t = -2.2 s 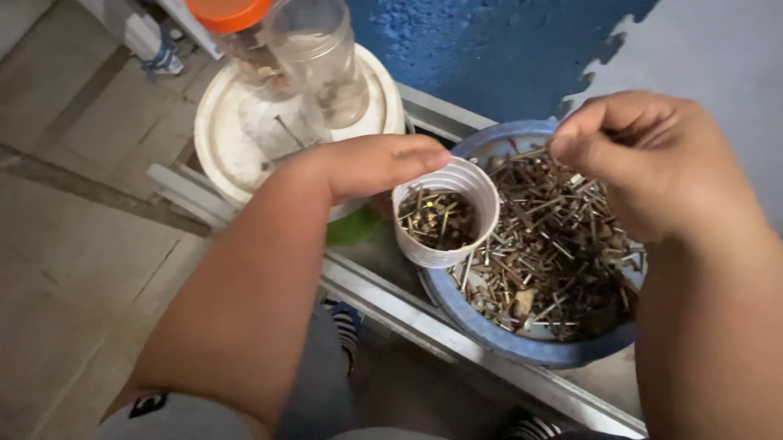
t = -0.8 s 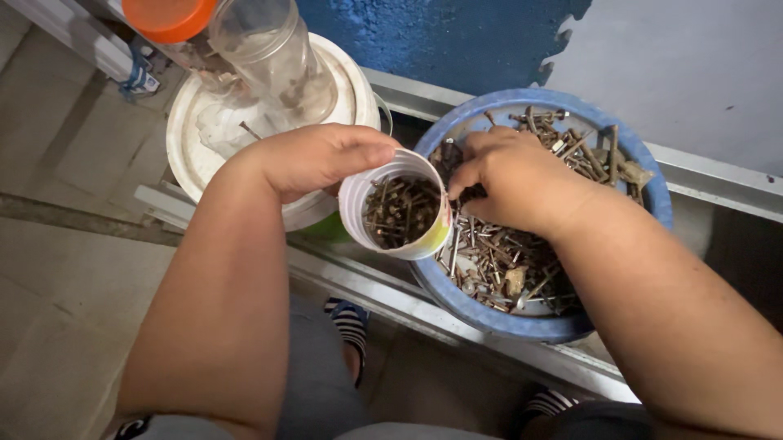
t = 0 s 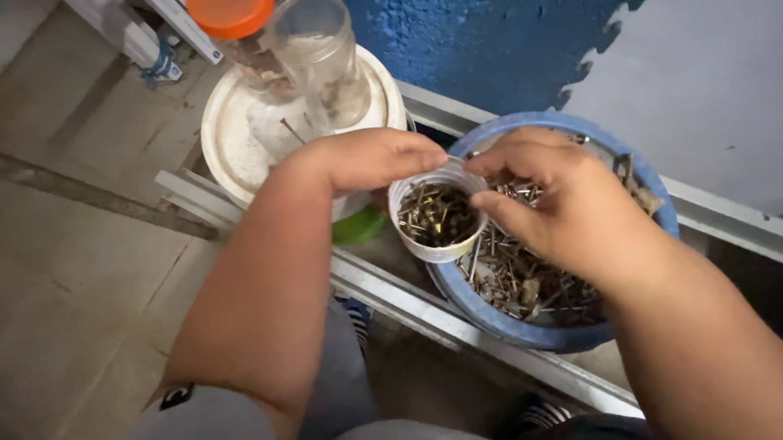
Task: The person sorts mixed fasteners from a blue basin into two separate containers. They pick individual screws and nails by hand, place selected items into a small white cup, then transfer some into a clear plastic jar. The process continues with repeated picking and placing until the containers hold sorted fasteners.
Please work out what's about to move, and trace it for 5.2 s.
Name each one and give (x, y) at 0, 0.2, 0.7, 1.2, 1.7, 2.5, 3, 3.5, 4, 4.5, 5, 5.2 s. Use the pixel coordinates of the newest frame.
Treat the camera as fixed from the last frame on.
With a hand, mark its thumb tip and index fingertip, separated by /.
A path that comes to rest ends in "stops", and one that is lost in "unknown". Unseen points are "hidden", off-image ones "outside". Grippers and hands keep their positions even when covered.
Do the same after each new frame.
small white plastic cup: (438, 210) (444, 208) (514, 218) (622, 216) (628, 213) (628, 208) (622, 217) (623, 214) (624, 211) stops
left hand: (439, 161)/(447, 167) (438, 183)/(453, 177) (501, 175)/(514, 167) (461, 198)/(456, 194) (464, 215)/(464, 206) (448, 174)/(456, 170) (457, 229)/(440, 210) (448, 225)/(438, 209) (476, 198)/(471, 193) (651, 189)/(641, 148) (645, 152)/(662, 106) (541, 160)/(544, 145)
right hand: (478, 205)/(474, 171) (491, 245)/(474, 191) (515, 290)/(540, 257) (602, 271)/(647, 261) (603, 264)/(641, 252) (603, 269)/(645, 254) (598, 275)/(639, 262) (596, 268)/(635, 257) (597, 267)/(638, 252) (604, 261)/(647, 240) (607, 266)/(650, 243) (606, 266)/(643, 249)

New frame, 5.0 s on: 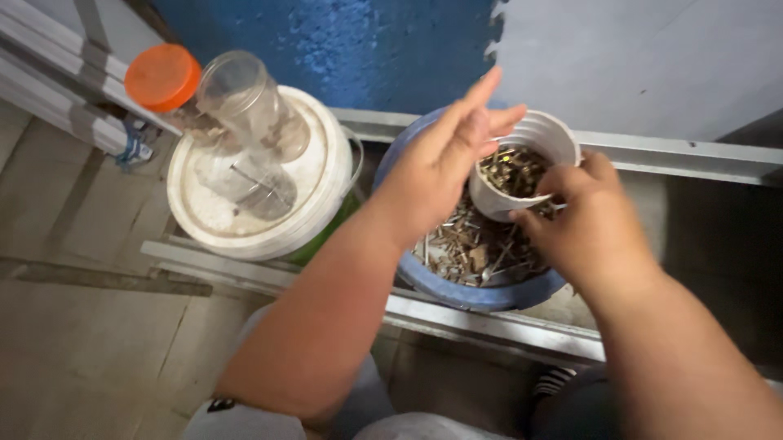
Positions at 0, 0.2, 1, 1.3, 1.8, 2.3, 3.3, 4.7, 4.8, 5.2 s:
small white plastic cup: (522, 164) (522, 167) (522, 172) (522, 174) (525, 171) (488, 153) (383, 154) (385, 163) stops
left hand: (472, 119)/(492, 79) (434, 147)/(437, 134) (383, 194)/(398, 180) (383, 189)/(404, 168) (407, 184)/(416, 172) (456, 229)/(447, 141) (387, 201)/(355, 172) (404, 178)/(383, 116) stops
right hand: (519, 220)/(545, 191) (520, 220)/(544, 198) (523, 224)/(547, 200) (522, 226)/(547, 204) (524, 222)/(552, 201) (480, 213)/(501, 192) (562, 164)/(561, 155) (514, 208)/(499, 191) (504, 218)/(492, 201) (490, 224)/(460, 211)

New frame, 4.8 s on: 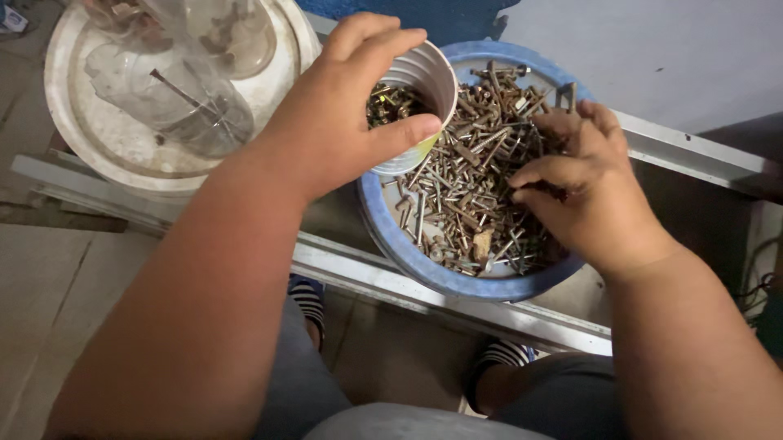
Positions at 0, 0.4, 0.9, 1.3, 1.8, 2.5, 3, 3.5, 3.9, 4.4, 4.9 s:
long hex-head screw: hidden hidden hidden hidden (550, 158) (583, 150) (586, 150) (576, 154) (569, 157) (552, 158) hidden
right hand: (523, 200)/(517, 179) (503, 204)/(474, 184) (521, 194)/(507, 178) (514, 204)/(505, 184) (552, 168)/(558, 156) (603, 135)/(601, 114) (599, 137)/(597, 113) (594, 149)/(601, 121) (585, 157)/(594, 127) (556, 168)/(563, 147) (539, 165)/(535, 139)

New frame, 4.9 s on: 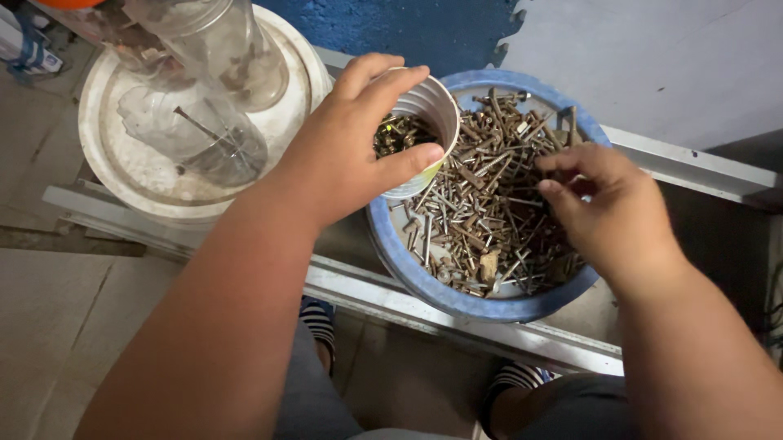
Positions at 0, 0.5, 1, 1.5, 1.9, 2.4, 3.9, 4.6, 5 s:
right hand: (544, 188)/(539, 163) (529, 195)/(522, 175) (532, 208)/(528, 193) (501, 214)/(489, 159) (521, 220)/(491, 201) (552, 190)/(539, 179) (535, 198)/(527, 149) (520, 226)/(495, 185) (490, 260)/(448, 219)

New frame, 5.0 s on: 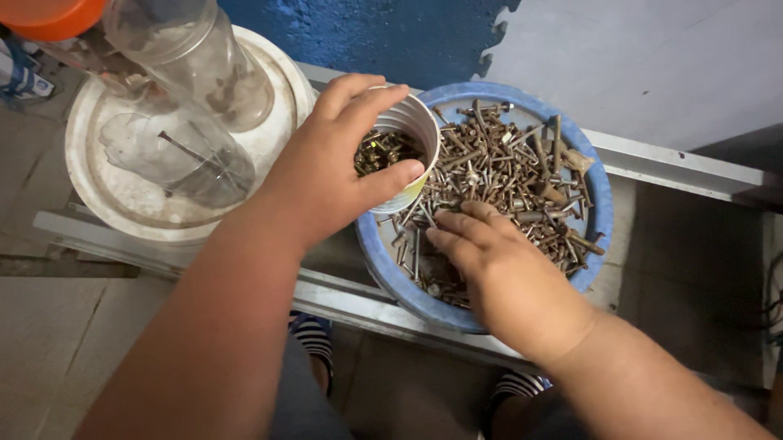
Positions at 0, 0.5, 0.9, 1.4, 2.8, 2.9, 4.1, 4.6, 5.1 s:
dark metal screw: hidden hidden hidden hidden hidden hidden (605, 170) (598, 163) (582, 148)
left hand: (413, 174)/(400, 90) (413, 172)/(400, 89) (413, 172)/(400, 90) (414, 171)/(399, 91) (410, 170)/(398, 89) (412, 170)/(399, 88) (409, 167)/(397, 87) (408, 167)/(396, 86) (421, 210)/(399, 80)
right hand: (479, 271)/(435, 231) (579, 184)/(560, 169) (516, 236)/(493, 185) (486, 263)/(454, 204) (540, 203)/(526, 178) (534, 209)/(519, 185) (620, 148)/(611, 143) (607, 161)/(600, 151) (592, 144)/(605, 125)

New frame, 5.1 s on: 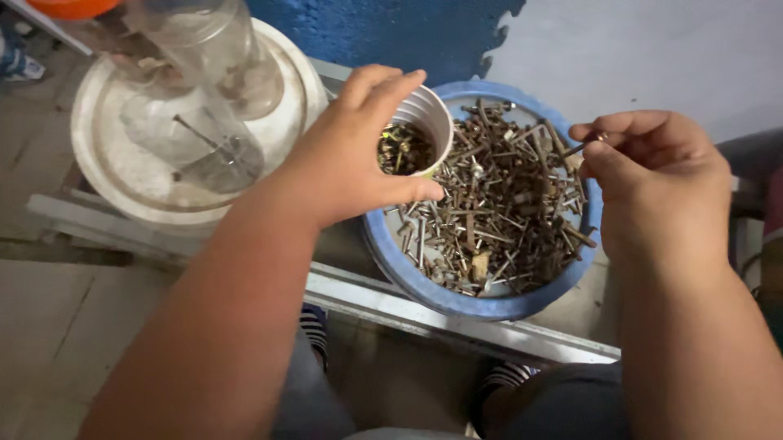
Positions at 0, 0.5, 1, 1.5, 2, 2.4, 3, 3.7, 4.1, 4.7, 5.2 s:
right hand: (593, 142)/(606, 124) (493, 157)/(488, 117) (602, 188)/(608, 172) (539, 219)/(529, 203) (525, 216)/(517, 202) (526, 200)/(521, 192) (540, 173)/(535, 150) (511, 228)/(494, 212) (533, 191)/(527, 168) (483, 242)/(466, 189) (500, 222)/(471, 195)

